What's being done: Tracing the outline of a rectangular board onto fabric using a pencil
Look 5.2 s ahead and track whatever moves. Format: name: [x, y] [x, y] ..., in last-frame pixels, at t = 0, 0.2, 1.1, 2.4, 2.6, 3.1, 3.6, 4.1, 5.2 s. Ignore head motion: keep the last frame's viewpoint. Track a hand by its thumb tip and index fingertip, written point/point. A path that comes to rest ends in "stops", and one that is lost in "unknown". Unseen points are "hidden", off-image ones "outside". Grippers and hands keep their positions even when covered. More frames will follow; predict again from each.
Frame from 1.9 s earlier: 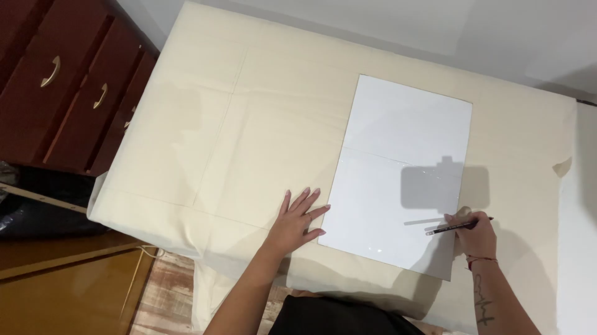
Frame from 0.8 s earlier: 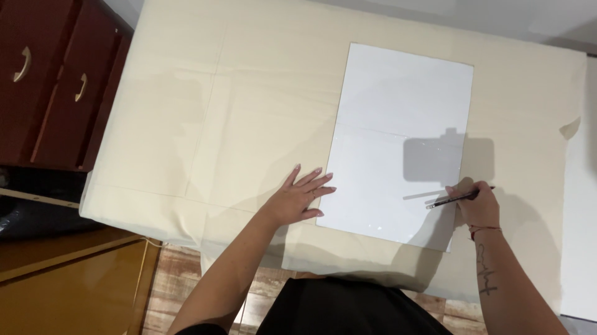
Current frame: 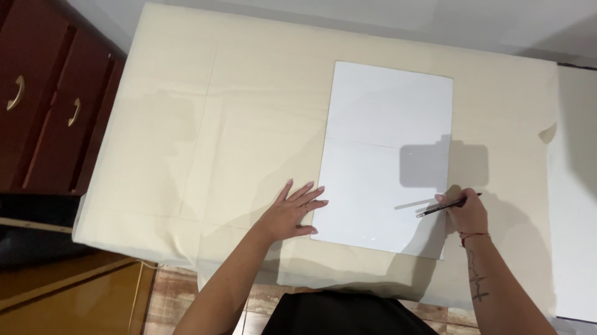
black pencil: [450, 205] [447, 205] [451, 218] [385, 260] [412, 266] [466, 280] [482, 280] [481, 284] [489, 249]
left hand: [314, 230]/[325, 203] [318, 234]/[324, 205] [316, 234]/[327, 202] [317, 234]/[328, 203] [318, 235]/[328, 203] [319, 235]/[328, 203] [317, 234]/[326, 203] [444, 224]/[453, 203] [443, 247]/[448, 204]
right hand: [438, 196]/[456, 205] [433, 197]/[454, 201] [453, 199]/[446, 196] [354, 252]/[354, 248] [379, 257]/[379, 251] [426, 264]/[430, 262] [444, 265]/[446, 262] [448, 269]/[450, 265] [456, 254]/[453, 250]

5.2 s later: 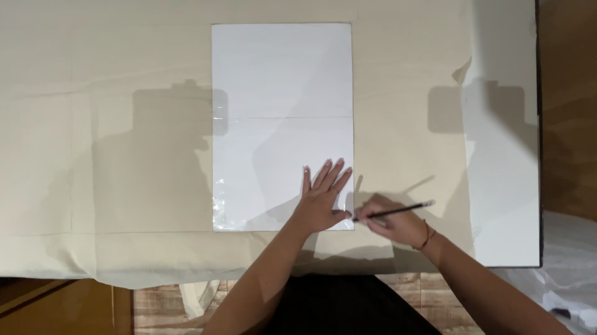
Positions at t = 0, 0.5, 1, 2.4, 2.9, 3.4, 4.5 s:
black pencil: [394, 211] [388, 221] [385, 151] [374, 14] [403, 0] [377, 203] [259, 207]
white rectangular board: [283, 125] [283, 125] [283, 125] [283, 125] [283, 125] [283, 125] [135, 152]
left hand: [350, 216]/[351, 170] [352, 223]/[348, 166] [348, 222]/[343, 165] [349, 232]/[342, 168] [350, 235]/[344, 170] [325, 200]/[311, 162] [76, 216]/[78, 210]
right hand: [361, 222]/[360, 218] [362, 227]/[360, 224] [361, 162]/[359, 157] [355, 28]/[357, 31] [378, 4]/[376, 7] [363, 184]/[362, 180] [236, 184]/[233, 191]

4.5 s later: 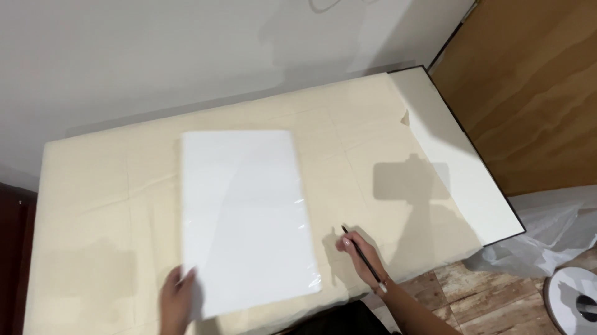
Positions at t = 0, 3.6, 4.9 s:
black pencil: [365, 259] hidden [536, 294]
white rectangular board: [246, 218] [400, 162] [400, 162]
cream fabric: [322, 200] [322, 200] [292, 200]
left hand: [192, 271]/[191, 267] [251, 278]/[235, 268] [64, 302]/[73, 316]
right hand: [345, 238]/[339, 246] [507, 180]/[523, 184] [507, 294]/[528, 305]

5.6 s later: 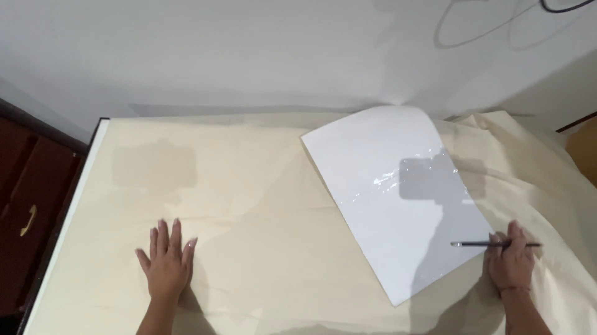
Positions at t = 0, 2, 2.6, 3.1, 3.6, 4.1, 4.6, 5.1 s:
black pencil: [495, 244] hidden [241, 248] [210, 215] [216, 215] stops
white rectangular board: [399, 195] hidden [150, 253] [136, 244] stops
left hand: [192, 244]/[176, 222] outside/[51, 311] [124, 328]/[101, 298] [101, 326]/[79, 297] [101, 327]/[84, 298] [100, 325]/[81, 296] [97, 324]/[84, 296] [101, 325]/[87, 297]

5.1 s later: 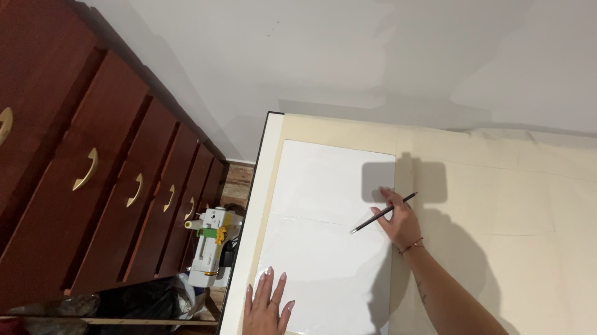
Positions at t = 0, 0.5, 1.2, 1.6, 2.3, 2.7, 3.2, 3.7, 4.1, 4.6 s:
black pencil: [384, 212] [385, 213] [388, 210] [392, 204] [277, 303] [278, 307] [298, 253] [310, 194] [311, 159] [319, 141]
left hand: [292, 302]/[284, 275] [307, 311]/[299, 286] [315, 318]/[299, 288] [316, 318]/[301, 288] [320, 322]/[300, 293] [319, 323]/[294, 294] [320, 325]/[305, 291] [325, 326]/[304, 292] [309, 310]/[302, 291] [313, 303]/[305, 290]
right hand: [375, 210]/[383, 190] [374, 210]/[383, 190] [376, 209]/[392, 205] [383, 200]/[394, 200] [255, 317]/[252, 321] [254, 320]/[250, 323] [275, 260]/[270, 260] [287, 200]/[284, 198] [290, 163]/[288, 165] [296, 140]/[295, 139]

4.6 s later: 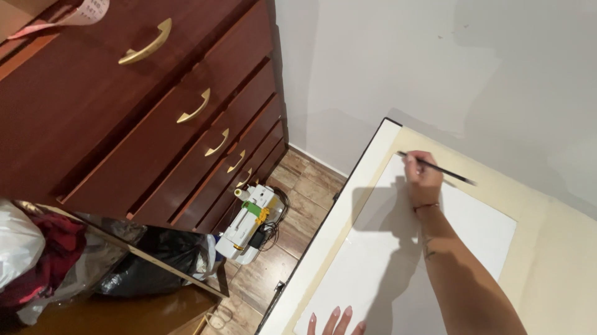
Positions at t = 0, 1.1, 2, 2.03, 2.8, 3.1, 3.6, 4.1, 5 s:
black pencil: [437, 168] [493, 326] outside outside outside outside outside outside outside
left hand: outside/[363, 320] outside/[417, 319] outside/[452, 309] outside/[452, 309] outside/[455, 330] outside/[460, 334] outside outside/[460, 334] outside
right hand: [411, 158]/[407, 156] [456, 317]/[449, 316] outside outside outside outside outside outside outside

